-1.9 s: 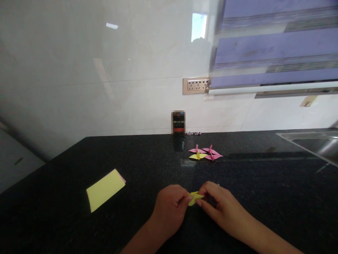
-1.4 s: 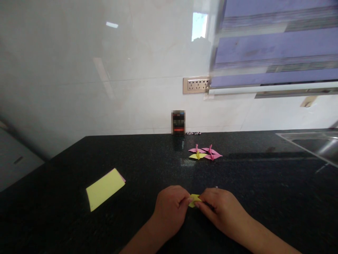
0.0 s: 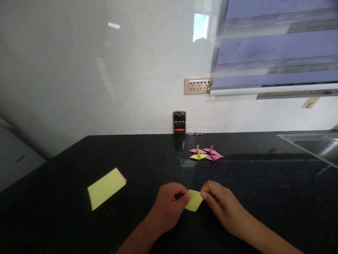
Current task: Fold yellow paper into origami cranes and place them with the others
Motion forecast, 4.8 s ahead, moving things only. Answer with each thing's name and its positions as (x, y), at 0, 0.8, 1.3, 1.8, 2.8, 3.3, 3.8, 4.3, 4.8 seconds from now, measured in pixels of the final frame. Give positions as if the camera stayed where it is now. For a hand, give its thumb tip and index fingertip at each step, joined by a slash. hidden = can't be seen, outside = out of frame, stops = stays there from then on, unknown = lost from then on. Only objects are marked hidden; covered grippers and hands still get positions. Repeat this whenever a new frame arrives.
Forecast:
folded yellow origami paper: (194, 200) (196, 207) (196, 199) (203, 209) (201, 210) (200, 214) (192, 194) (193, 195) (197, 210)
left hand: (189, 194)/(190, 203) (192, 199)/(193, 208) (190, 194)/(190, 204) (196, 202)/(198, 211) (194, 200)/(195, 211) (194, 200)/(194, 216) (187, 188)/(189, 199) (188, 189)/(189, 199) (194, 196)/(195, 203)
right hand: (204, 193)/(204, 201) (201, 197)/(200, 205) (205, 188)/(206, 197) (202, 191)/(202, 200) (201, 193)/(201, 203) (200, 197)/(201, 206) (208, 188)/(208, 197) (204, 190)/(205, 201) (200, 198)/(201, 211)

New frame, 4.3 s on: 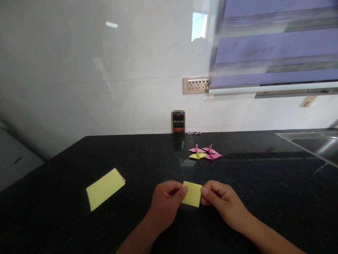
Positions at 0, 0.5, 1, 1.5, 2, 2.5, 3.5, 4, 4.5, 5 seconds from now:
folded yellow origami paper: (192, 194) (196, 208) (195, 210) (192, 203) (197, 200) (197, 200) (190, 201) (193, 203) (193, 207) (187, 209)
left hand: (187, 187)/(188, 197) (193, 194)/(194, 202) (192, 195)/(191, 206) (188, 190)/(188, 201) (190, 190)/(195, 188) (191, 192)/(195, 186) (188, 192)/(191, 192) (191, 194)/(194, 198) (192, 196)/(195, 201) (189, 194)/(192, 199)
right hand: (203, 188)/(204, 199) (199, 197)/(199, 210) (197, 198)/(203, 212) (200, 193)/(202, 204) (200, 186)/(200, 199) (201, 186)/(201, 199) (199, 200)/(195, 186) (199, 190)/(198, 199) (200, 194)/(194, 192) (203, 205)/(189, 196)

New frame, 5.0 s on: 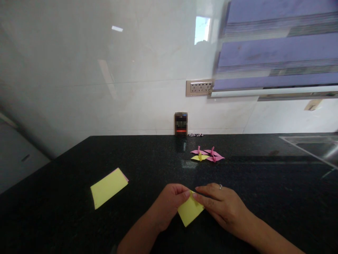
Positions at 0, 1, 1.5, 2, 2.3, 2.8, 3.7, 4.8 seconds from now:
right hand: (206, 204)/(192, 195) (204, 207)/(191, 199) (206, 202)/(196, 194) (206, 196)/(198, 189) (206, 204)/(194, 197) (207, 208)/(192, 200) (198, 206)/(196, 203) (201, 191)/(196, 187)

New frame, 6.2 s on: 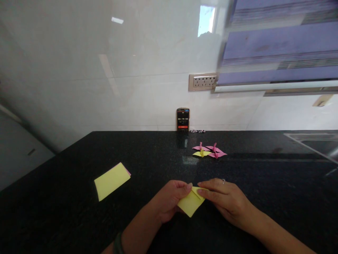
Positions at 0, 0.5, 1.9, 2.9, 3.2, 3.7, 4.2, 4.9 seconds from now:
right hand: (212, 199)/(197, 192) (212, 199)/(197, 196) (209, 203)/(196, 197) (208, 208)/(197, 201) (208, 207)/(197, 201) (206, 205)/(196, 197) (202, 196)/(199, 190) (197, 201)/(202, 205)

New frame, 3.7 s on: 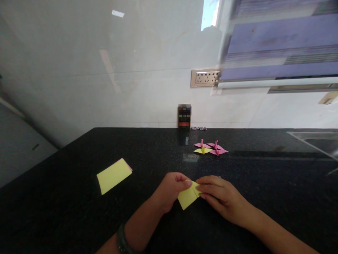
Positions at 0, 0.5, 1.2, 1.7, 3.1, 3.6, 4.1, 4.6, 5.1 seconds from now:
folded yellow origami paper: (189, 195) (190, 194) (191, 194) (193, 196) (193, 200) (189, 190) (197, 184) (199, 193) (191, 188)
left hand: (193, 183)/(192, 186) (193, 183)/(192, 185) (195, 183)/(193, 186) (196, 185)/(193, 190) (195, 190)/(195, 195) (189, 177)/(188, 183) (194, 178)/(197, 187) (198, 187)/(197, 191) (191, 178)/(193, 182)
right hand: (205, 197)/(195, 190) (202, 189)/(198, 184) (197, 194)/(201, 198) (198, 195)/(203, 199) (205, 193)/(206, 205) (203, 180)/(201, 184) (208, 194)/(198, 190) (205, 181)/(202, 180) (207, 190)/(195, 182)

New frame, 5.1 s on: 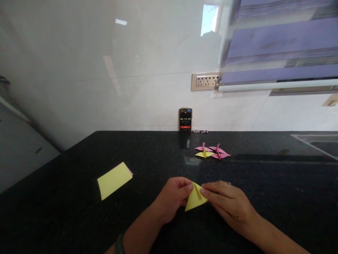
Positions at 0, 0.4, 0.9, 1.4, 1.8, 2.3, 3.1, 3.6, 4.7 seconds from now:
folded yellow origami paper: (196, 197) (193, 197) (191, 195) (190, 199) (192, 199) (201, 206) (196, 197) (199, 197) (198, 194)
left hand: (195, 185)/(198, 190) (193, 186)/(196, 189) (191, 184)/(193, 188) (193, 184)/(191, 190) (195, 187)/(192, 192) (202, 192)/(201, 200) (194, 182)/(192, 192) (196, 184)/(195, 190) (193, 181)/(200, 191)
right hand: (213, 199)/(200, 190) (211, 203)/(197, 194) (206, 203)/(194, 194) (203, 205)/(192, 197) (204, 200)/(197, 195) (203, 198)/(203, 204) (214, 193)/(215, 200) (208, 193)/(208, 196) (209, 191)/(208, 198)

